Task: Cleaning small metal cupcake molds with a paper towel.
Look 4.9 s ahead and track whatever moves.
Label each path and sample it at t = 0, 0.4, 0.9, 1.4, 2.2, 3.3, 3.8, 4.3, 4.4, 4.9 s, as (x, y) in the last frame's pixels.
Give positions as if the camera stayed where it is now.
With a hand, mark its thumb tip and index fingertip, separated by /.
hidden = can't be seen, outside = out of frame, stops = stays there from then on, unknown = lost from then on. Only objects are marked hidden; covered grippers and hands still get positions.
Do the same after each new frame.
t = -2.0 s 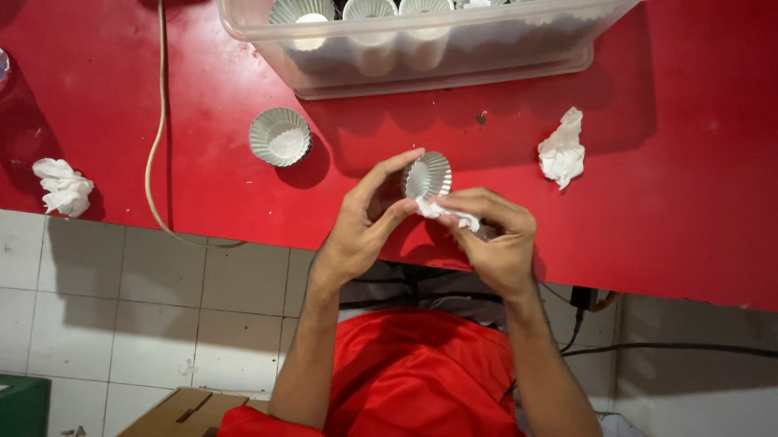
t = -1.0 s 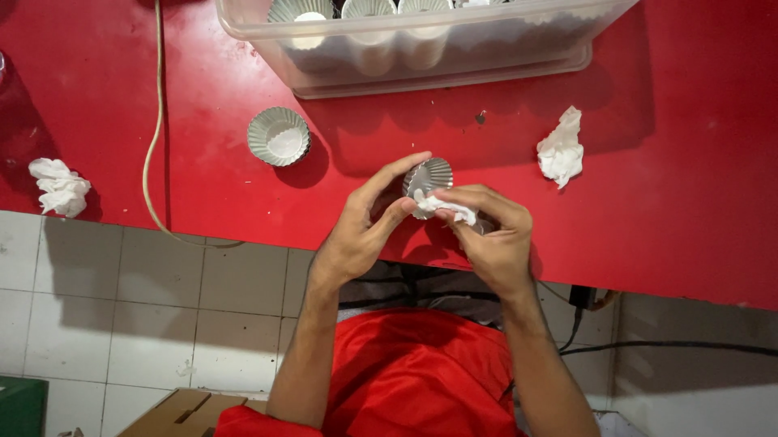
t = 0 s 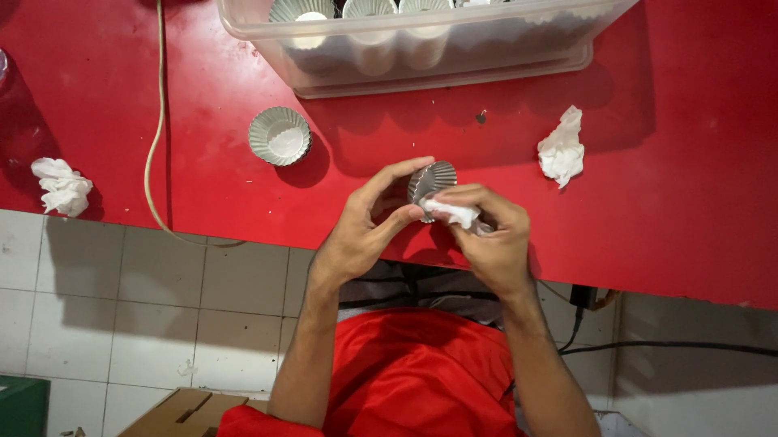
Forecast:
fluted metal cupcake mold: (432, 188) (432, 188) (424, 183) (426, 194) (412, 201) (397, 204) stops
crumpled white paper towel: (452, 212) (454, 209) (478, 201) (492, 191) (483, 203) (433, 205) (418, 223) (421, 228) (427, 219) (424, 219)
left hand: (429, 210)/(434, 160) (428, 207)/(432, 159) (420, 200)/(416, 142) (422, 212)/(409, 181) (394, 206)/(439, 177) (379, 191)/(410, 206) (372, 186)/(403, 210) (373, 194)/(405, 205) (375, 195)/(404, 208) (372, 197)/(395, 195)
right hand: (430, 211)/(434, 202) (432, 211)/(439, 201) (459, 197)/(469, 185) (478, 183)/(493, 174) (460, 197)/(479, 185) (415, 206)/(419, 193) (402, 224)/(405, 210) (409, 226)/(412, 221) (420, 221)/(421, 217) (418, 220)/(417, 219)

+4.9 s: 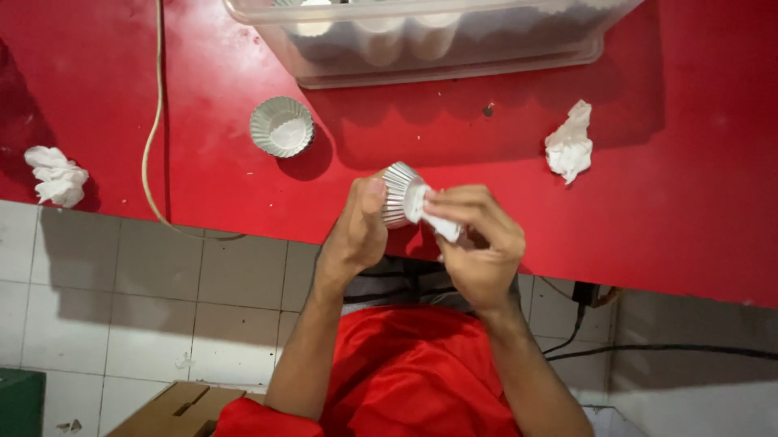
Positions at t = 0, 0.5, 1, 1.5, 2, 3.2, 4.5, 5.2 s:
fluted metal cupcake mold: (401, 195) (403, 199) (404, 198) (409, 199) (408, 196) (405, 194) (447, 155) (443, 150)
crumpled white paper towel: (432, 212) (445, 202) (436, 201) (440, 203) (438, 206) (431, 229) (491, 202) (490, 202)
left hand: (378, 190)/(401, 188) (384, 189)/(402, 212) (382, 189)/(409, 203) (390, 187)/(412, 209) (389, 188)/(414, 205) (382, 189)/(406, 193) (461, 189)/(439, 118) (457, 181)/(427, 115)
right hand: (425, 214)/(425, 212) (431, 203)/(433, 197) (428, 206)/(426, 198) (437, 206)/(432, 197) (428, 206)/(428, 200) (420, 227)/(422, 216) (472, 200)/(482, 191) (471, 199)/(481, 190)

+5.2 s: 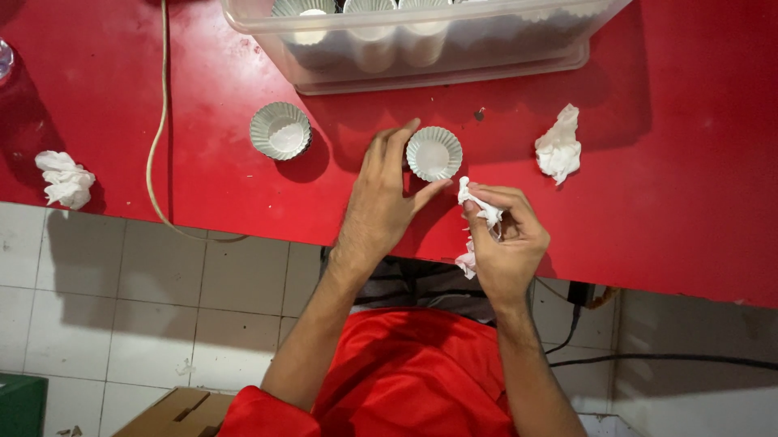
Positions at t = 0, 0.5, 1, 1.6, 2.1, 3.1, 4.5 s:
fluted metal cupcake mold: (434, 154) (438, 161) (436, 153) (449, 170) (446, 172) (462, 159) outside
crumpled white paper towel: (480, 204) (478, 204) (481, 203) (496, 197) (465, 187) (522, 186) outside
left hand: (448, 184)/(417, 120) (449, 195)/(420, 130) (429, 172)/(425, 133) (459, 208)/(436, 137) (449, 204)/(439, 140) (466, 201)/(456, 114) outside
right hand: (462, 201)/(471, 192) (458, 203)/(466, 192) (462, 201)/(470, 191) (478, 189)/(488, 183) (448, 189)/(451, 177) (512, 183)/(520, 165) outside

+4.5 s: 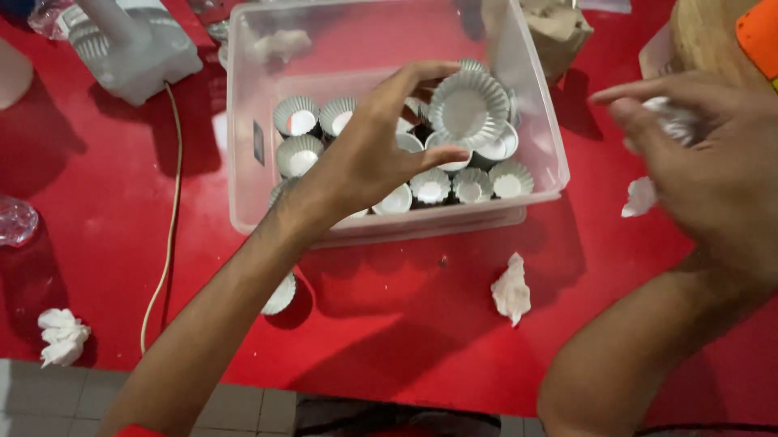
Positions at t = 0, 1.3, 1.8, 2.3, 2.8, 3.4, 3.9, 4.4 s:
fluted metal cupcake mold: (468, 109) (478, 67) (475, 76) (473, 78) (474, 75) (475, 72) (478, 80) (473, 71)
crumpled white paper towel: (672, 121) (662, 143) (658, 149) (653, 150) (654, 154) (646, 155) (633, 157) (621, 159)
left hand: (465, 160)/(458, 72) (472, 103)/(456, 82) (459, 92)/(458, 95) (447, 88)/(449, 90) (447, 86)/(449, 90) (445, 86)/(446, 98) (451, 90)/(457, 85) (447, 71)/(440, 84)
right hand: (617, 111)/(604, 97) (616, 142)/(606, 128) (613, 148)/(601, 133) (608, 149)/(597, 136) (604, 158)/(594, 143) (600, 157)/(589, 140) (589, 163)/(577, 140) (575, 168)/(560, 140)

